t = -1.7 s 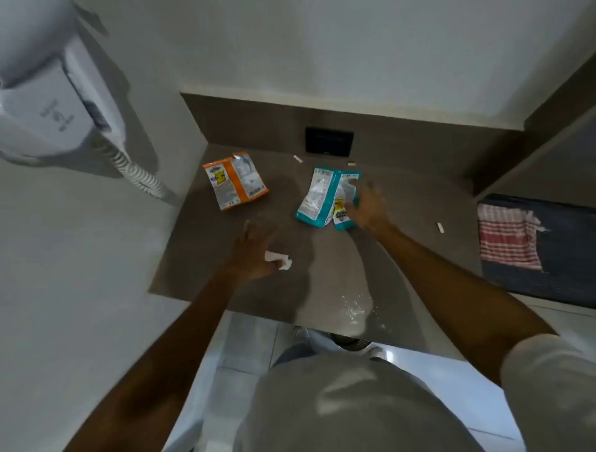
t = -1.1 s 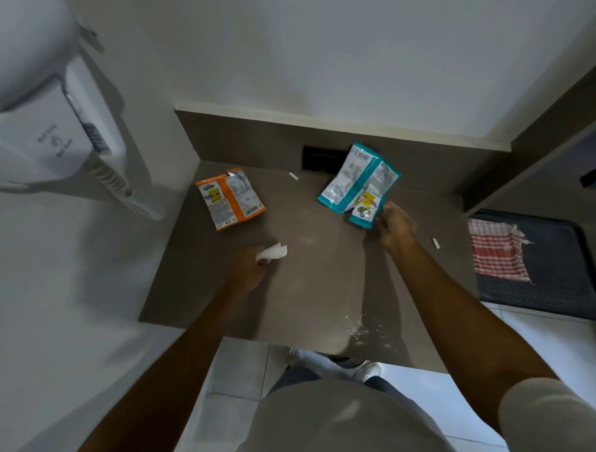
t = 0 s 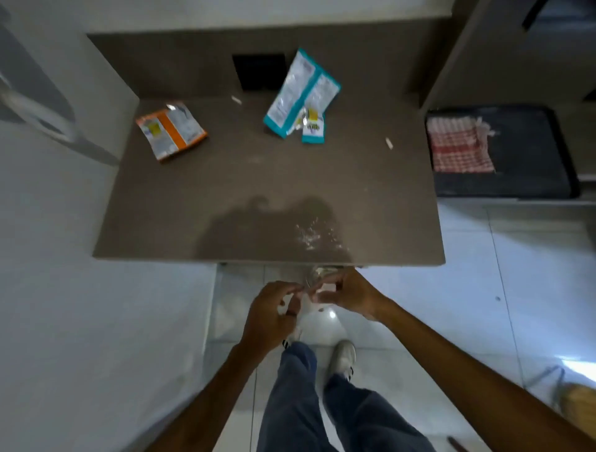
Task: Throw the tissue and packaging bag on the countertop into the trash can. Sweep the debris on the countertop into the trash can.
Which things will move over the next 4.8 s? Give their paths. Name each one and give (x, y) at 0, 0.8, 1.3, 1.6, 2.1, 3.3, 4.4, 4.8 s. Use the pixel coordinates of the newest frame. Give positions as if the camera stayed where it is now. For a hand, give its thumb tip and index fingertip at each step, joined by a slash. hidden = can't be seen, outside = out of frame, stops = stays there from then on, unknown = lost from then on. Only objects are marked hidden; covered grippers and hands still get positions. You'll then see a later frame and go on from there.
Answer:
orange snack bag: (171, 130) (171, 130) (171, 130) (173, 129) (199, 160) (316, 276) hidden hidden
teal snack bag: (303, 97) (303, 97) (303, 97) (300, 98) (332, 140) (336, 269) hidden hidden
white cigarette butt: (389, 143) (389, 143) (389, 143) (389, 143) (389, 143) hidden hidden (343, 140)
left hand: (301, 295)/(302, 288) (302, 310)/(301, 295) (211, 163)/(185, 137) (191, 153)/(185, 141) (211, 185)/(205, 176) (330, 288)/(324, 276) (293, 156)/(278, 135) (249, 136)/(242, 107)
right hand: (313, 298)/(310, 291) (321, 308)/(317, 292) (270, 140)/(286, 113) (299, 130)/(301, 122) (339, 175)/(327, 166) (333, 297)/(331, 286) (387, 138)/(380, 140) (351, 136)/(348, 138)

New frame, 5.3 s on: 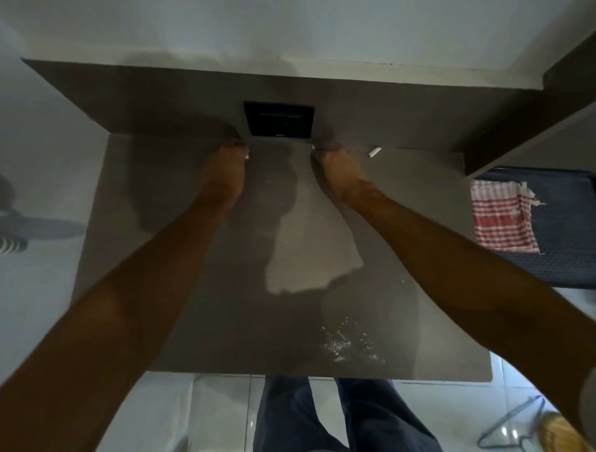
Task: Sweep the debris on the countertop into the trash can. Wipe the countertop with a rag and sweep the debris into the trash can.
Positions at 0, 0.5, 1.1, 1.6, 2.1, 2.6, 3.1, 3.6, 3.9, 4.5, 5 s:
white cigarette butt: (269, 158) (295, 172) (313, 252) hidden hidden hidden hidden hidden hidden hidden hidden
red and white checked rag: (504, 216) (504, 216) (504, 216) (504, 216) (504, 216) (504, 216) (499, 211) (457, 292) (447, 310) stops
round metal trash can: (340, 344) (340, 344) (340, 344) (340, 344) (340, 344) (340, 344) (340, 344) (340, 344) (340, 344) (328, 330) (300, 394)
left hand: (234, 161)/(242, 150) (282, 185)/(291, 175) (305, 259)/(314, 250) (349, 400)/(351, 386) (330, 338)/(329, 336) outside/(350, 430) (419, 281)/(405, 253) (401, 344)/(384, 315) (357, 431)/(345, 399) (320, 367)/(291, 357) (305, 431)/(294, 403)
right hand: (321, 163)/(316, 155) (375, 153)/(375, 148) (400, 204)/(415, 191) (383, 416)/(379, 421) (345, 334)/(346, 331) (419, 446)/(411, 421) (483, 223)/(503, 200) (485, 311)/(477, 284) (419, 403)/(419, 373) (339, 346)/(348, 341) (389, 440)/(379, 416)

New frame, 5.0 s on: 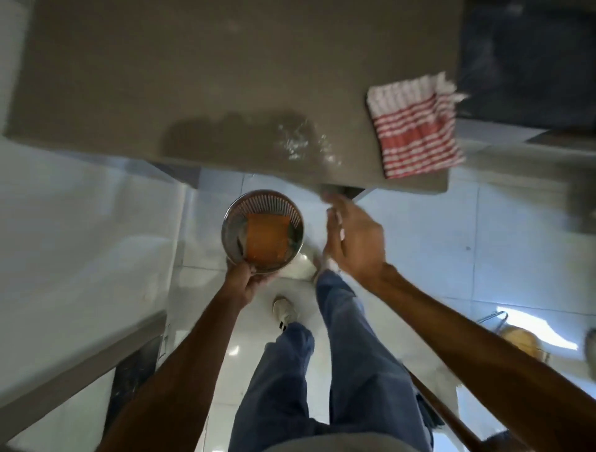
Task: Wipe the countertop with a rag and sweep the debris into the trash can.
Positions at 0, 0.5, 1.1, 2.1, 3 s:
red and white checked rag: (414, 126) (347, 47) (315, 62) (233, 199) (387, 119)
round metal trash can: (263, 231) (261, 216) (226, 216) (240, 215) (325, 216)
left hand: (264, 257)/(256, 240) (262, 233)/(255, 222) (216, 234)/(217, 224) (224, 231)/(215, 222) (315, 241)/(304, 222)
right hand: (333, 211)/(326, 195) (300, 31)/(323, 8) (283, 60)/(271, 33) (232, 195)/(218, 187) (349, 231)/(354, 234)

